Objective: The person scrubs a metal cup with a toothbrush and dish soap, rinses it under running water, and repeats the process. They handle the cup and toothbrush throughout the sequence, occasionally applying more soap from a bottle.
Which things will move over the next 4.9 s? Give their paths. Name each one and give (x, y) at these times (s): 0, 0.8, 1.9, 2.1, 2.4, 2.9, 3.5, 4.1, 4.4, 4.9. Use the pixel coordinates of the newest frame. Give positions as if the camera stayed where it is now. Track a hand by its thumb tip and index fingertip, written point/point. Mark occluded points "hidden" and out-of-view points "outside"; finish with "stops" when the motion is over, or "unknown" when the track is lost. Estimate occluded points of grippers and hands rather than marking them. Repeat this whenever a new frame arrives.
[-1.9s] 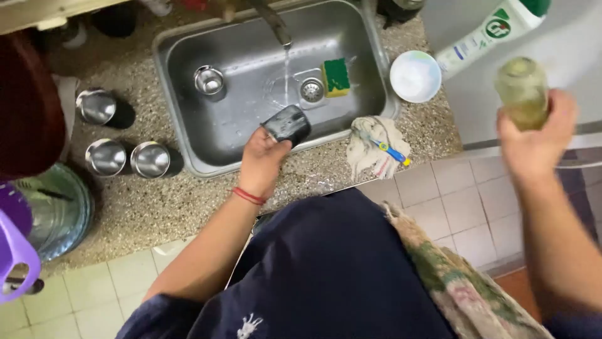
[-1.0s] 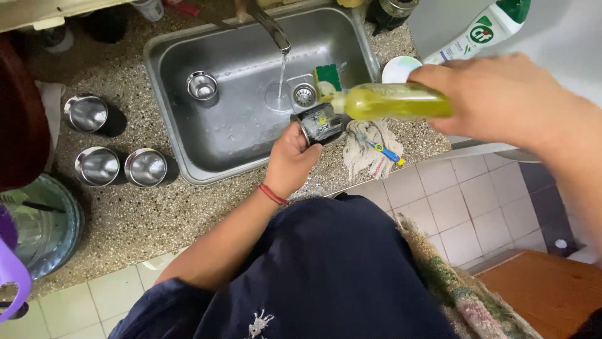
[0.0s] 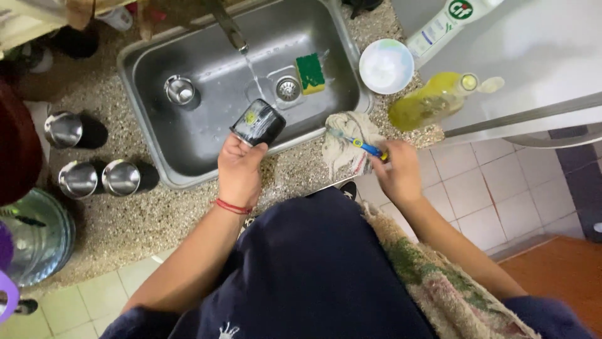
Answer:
black metal cup with white lettering: (259, 123) (257, 117) (241, 107) (236, 105) (243, 106) (252, 105) (250, 104) (233, 107) stops
blue and yellow toothbrush: (359, 144) (278, 134) (255, 138) (256, 133) (275, 123) (274, 129) (286, 104) (265, 134) (256, 111) (269, 110)
left hand: (264, 147)/(254, 128) (264, 148)/(256, 129) (257, 143)/(245, 119) (252, 140)/(244, 118) (255, 136)/(249, 112) (263, 141)/(249, 113) (257, 151)/(240, 126) (262, 158)/(246, 126) (258, 146)/(251, 134) (258, 142)/(246, 122)
right hand: (370, 158)/(380, 143) (291, 140)/(295, 142) (271, 145)/(286, 143) (273, 142)/(286, 141) (295, 134)/(299, 133) (289, 135)/(295, 133) (297, 117)/(306, 116) (282, 140)/(292, 142) (270, 110)/(291, 129) (285, 120)/(297, 129)

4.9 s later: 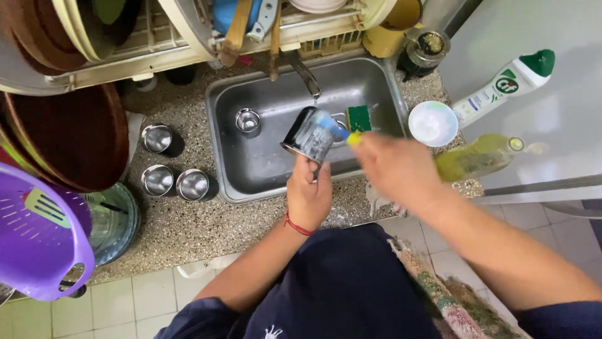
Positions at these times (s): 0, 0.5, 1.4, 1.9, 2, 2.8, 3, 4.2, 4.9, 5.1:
black metal cup with white lettering: (309, 135) (313, 127) (313, 118) (311, 119) (311, 120) (306, 119) (307, 117) (318, 120) (312, 114) (311, 113)
blue and yellow toothbrush: (351, 137) (426, 182) (447, 214) (443, 222) (442, 223) stops
left hand: (324, 166)/(316, 148) (314, 138)/(314, 131) (306, 130)/(313, 119) (304, 127)/(304, 124) (303, 127)/(302, 124) (298, 123)/(291, 123) (300, 120)/(292, 120) (315, 119)/(311, 122) (313, 127)/(309, 129) (311, 128)/(308, 128)
right hand: (357, 148)/(363, 159) (428, 189)/(425, 191) (448, 222)/(446, 228) (444, 230)/(440, 228) (443, 231)/(441, 228) (443, 234)/(439, 231) stops

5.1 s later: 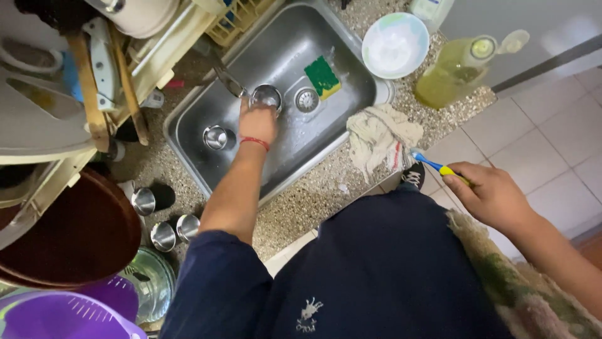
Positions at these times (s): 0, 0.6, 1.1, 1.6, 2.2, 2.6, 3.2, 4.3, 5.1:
black metal cup with white lettering: (266, 100) (272, 110) (263, 93) (265, 108) (262, 94) (253, 92) (260, 95) (259, 117) (250, 149)
blue and yellow toothbrush: (444, 169) (445, 169) (443, 168) (440, 169) (440, 169) (440, 171) (435, 170) (416, 168) (411, 164)
left hand: (274, 116)/(273, 115) (259, 100)/(262, 102) (250, 99)/(250, 98) (248, 98)/(256, 101) (271, 98)/(269, 97) (261, 106)/(264, 106) (262, 102)/(260, 109) (253, 123)/(248, 124) (237, 139)/(245, 155)
right hand: (448, 179)/(446, 178) (448, 178)/(447, 181) (447, 179)/(445, 177) (443, 180)/(441, 177) (442, 178)/(442, 180) (443, 181)/(441, 180) (439, 181)/(436, 178) (422, 177)/(421, 174) (417, 174)/(418, 173)

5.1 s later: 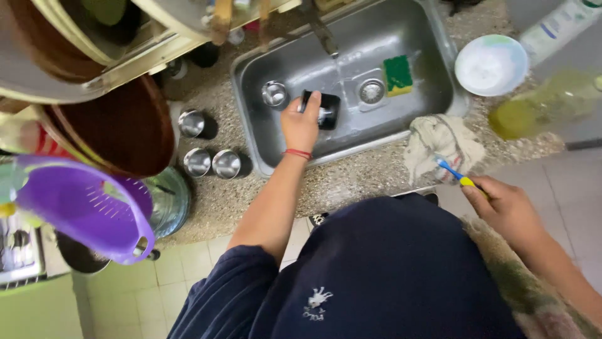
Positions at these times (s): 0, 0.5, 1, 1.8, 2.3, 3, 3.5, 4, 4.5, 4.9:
black metal cup with white lettering: (320, 109) (309, 69) (281, 80) (225, 118) stops
black metal cup with steel interior: (275, 94) (275, 94) (275, 94) (275, 94) (275, 94) (274, 93) (283, 99) (285, 117) (293, 119) (323, 107)
blue and yellow toothbrush: (464, 180) (467, 185) (470, 186) (469, 181) (475, 182) (497, 205) (483, 99) (491, 75) (479, 60) (453, 119)
left hand: (316, 94)/(314, 112) (319, 94)/(317, 82) (301, 98)/(291, 98) (236, 126)/(232, 129) (238, 131)/(231, 134) (282, 103)/(282, 103) (276, 102)/(277, 94) (287, 129)/(279, 116) (292, 131)/(285, 120) (310, 117)/(311, 105)
right hand: (467, 190)/(467, 191) (470, 194)/(468, 194) (473, 195)/(471, 196) (472, 192)/(473, 191) (477, 194)/(475, 192) (499, 216)/(497, 210) (476, 110)/(478, 102) (487, 85)/(495, 76) (488, 70)/(475, 63) (466, 133)/(433, 130)

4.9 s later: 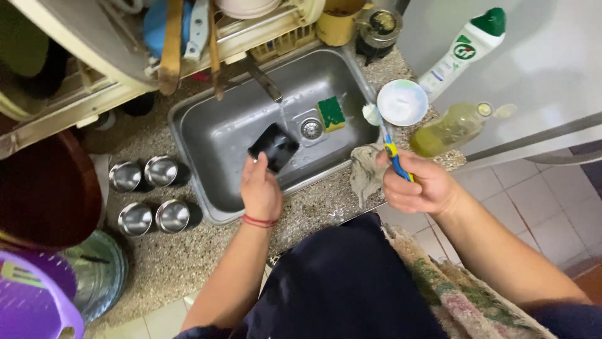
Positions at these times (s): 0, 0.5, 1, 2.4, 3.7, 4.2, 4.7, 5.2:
black metal cup with steel interior: (274, 147) (288, 143) (289, 139) (304, 151) (284, 145) (220, 178) (174, 206) (164, 220)
blue and yellow toothbrush: (390, 148) (333, 154) (316, 168) (336, 169) (379, 165) (357, 187) (308, 213) (245, 247)
off-white rag with red stripe: (368, 172) (368, 172) (368, 172) (368, 172) (368, 172) (347, 188) (290, 210) (260, 223)
left hand: (262, 157)/(261, 146) (261, 147)/(278, 134) (267, 161)/(277, 152) (265, 159)/(292, 144) (252, 155)/(272, 148) (190, 187)/(210, 174) (139, 223)/(159, 204) (131, 240)/(149, 216)
right hand: (402, 158)/(377, 158) (339, 162)/(333, 157) (325, 174)/(321, 171) (350, 172)/(341, 164) (377, 173)/(387, 171) (345, 192)/(349, 183) (302, 215)/(303, 216) (239, 253)/(248, 237)

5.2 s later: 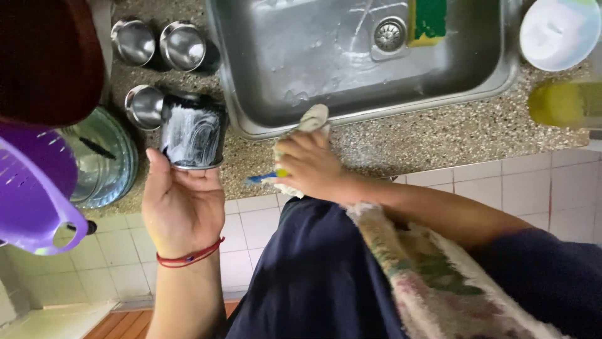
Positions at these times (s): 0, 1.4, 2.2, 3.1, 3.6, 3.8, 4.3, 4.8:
black metal cup with steel interior: (193, 131) (431, 98) (390, 104) (399, 96) (417, 101) (423, 104) (430, 102) (428, 97)
blue and yellow toothbrush: (277, 174) (575, 48) (449, 127) (488, 101) (516, 108) (505, 102) (537, 107) (501, 107)
off-white rag with red stripe: (301, 151) (453, 166) stops
left hand: (147, 150)/(172, 120) (378, 135)/(373, 45) (390, 104)/(394, 46) (399, 96)/(408, 35) (416, 105)/(428, 38) (410, 107)/(437, 39) (412, 104)/(449, 28) (422, 97)/(447, 25)
right hand: (270, 179)/(284, 164) (452, 141)/(518, 111) (452, 140)/(461, 145) (495, 114)/(505, 126) (521, 125)/(534, 136) (506, 116)/(515, 130) (538, 129)/(555, 131) (513, 123)/(517, 129)

